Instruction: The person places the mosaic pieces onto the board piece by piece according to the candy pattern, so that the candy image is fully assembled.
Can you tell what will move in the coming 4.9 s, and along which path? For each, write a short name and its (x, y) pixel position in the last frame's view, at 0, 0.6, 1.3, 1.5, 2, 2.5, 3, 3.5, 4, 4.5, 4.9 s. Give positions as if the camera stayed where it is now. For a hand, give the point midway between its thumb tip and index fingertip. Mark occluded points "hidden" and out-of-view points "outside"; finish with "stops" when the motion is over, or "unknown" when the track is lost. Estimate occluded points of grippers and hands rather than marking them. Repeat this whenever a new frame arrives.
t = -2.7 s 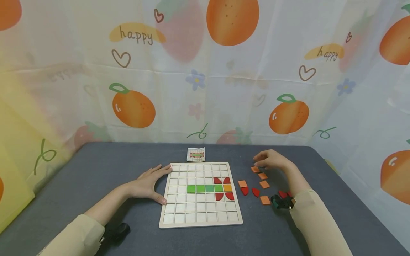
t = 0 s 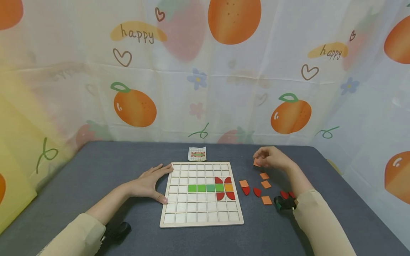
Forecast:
orange square tile: (257, 163) (235, 166) (211, 190) (210, 193) (211, 197) stops
right hand: (251, 160) (230, 162) (206, 187) (204, 190) (206, 193) (205, 194) (209, 182) (226, 169) (247, 168) (258, 173) (259, 174)

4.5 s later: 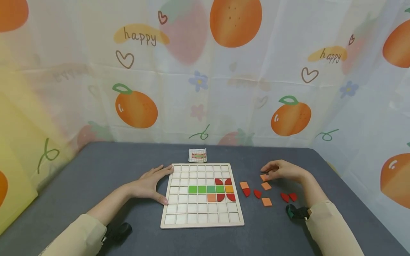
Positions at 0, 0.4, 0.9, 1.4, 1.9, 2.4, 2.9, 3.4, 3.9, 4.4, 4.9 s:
orange square tile: (265, 178) (264, 177) (265, 177) (265, 175) (265, 174) (254, 170) (233, 171) (210, 185) (202, 197) stops
right hand: (258, 174) (259, 176) (262, 177) (262, 176) (260, 173) (249, 168) (228, 170) (205, 184) (198, 195) stops

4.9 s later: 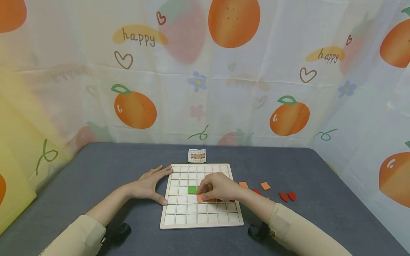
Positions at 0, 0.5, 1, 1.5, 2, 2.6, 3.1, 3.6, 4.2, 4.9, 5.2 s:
orange square tile: (243, 185) (243, 185) (243, 185) (243, 185) (243, 185) (243, 185) (244, 185) (245, 184) (241, 177) (220, 171) (209, 171)
right hand: (196, 197) (197, 196) (203, 184) (222, 174) (236, 175) (239, 183) (240, 185) (241, 183) (234, 175) (213, 170) (205, 169)

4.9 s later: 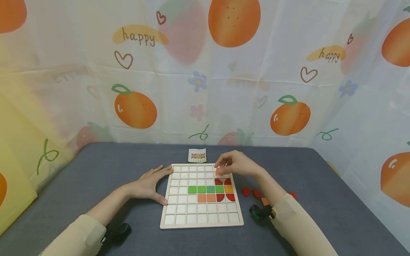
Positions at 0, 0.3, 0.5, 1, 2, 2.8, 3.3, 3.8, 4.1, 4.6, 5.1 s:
orange square tile: (220, 171) (209, 171) (206, 174) (210, 180) stops
right hand: (213, 170) (205, 169) (201, 171) (205, 177) (204, 178) (222, 174) (247, 176) (258, 183) (260, 185) stops

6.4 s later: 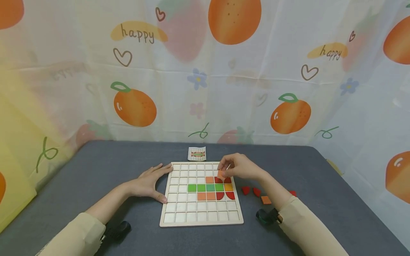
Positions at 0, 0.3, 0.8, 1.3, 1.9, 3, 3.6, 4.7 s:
orange square tile: (222, 175) (211, 173) (204, 170) (201, 176) (201, 179) stops
right hand: (216, 172) (205, 171) (198, 168) (195, 175) (196, 177) (201, 172) (222, 175) (242, 189)

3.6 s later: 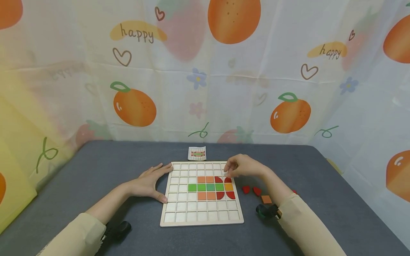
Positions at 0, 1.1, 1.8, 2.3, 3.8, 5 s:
red petal-shaped tile: (246, 189) (246, 189) (246, 189) (247, 188) (203, 165) (192, 181)
right hand: (222, 175) (242, 188) (241, 190) (243, 188) (197, 166) (189, 177)

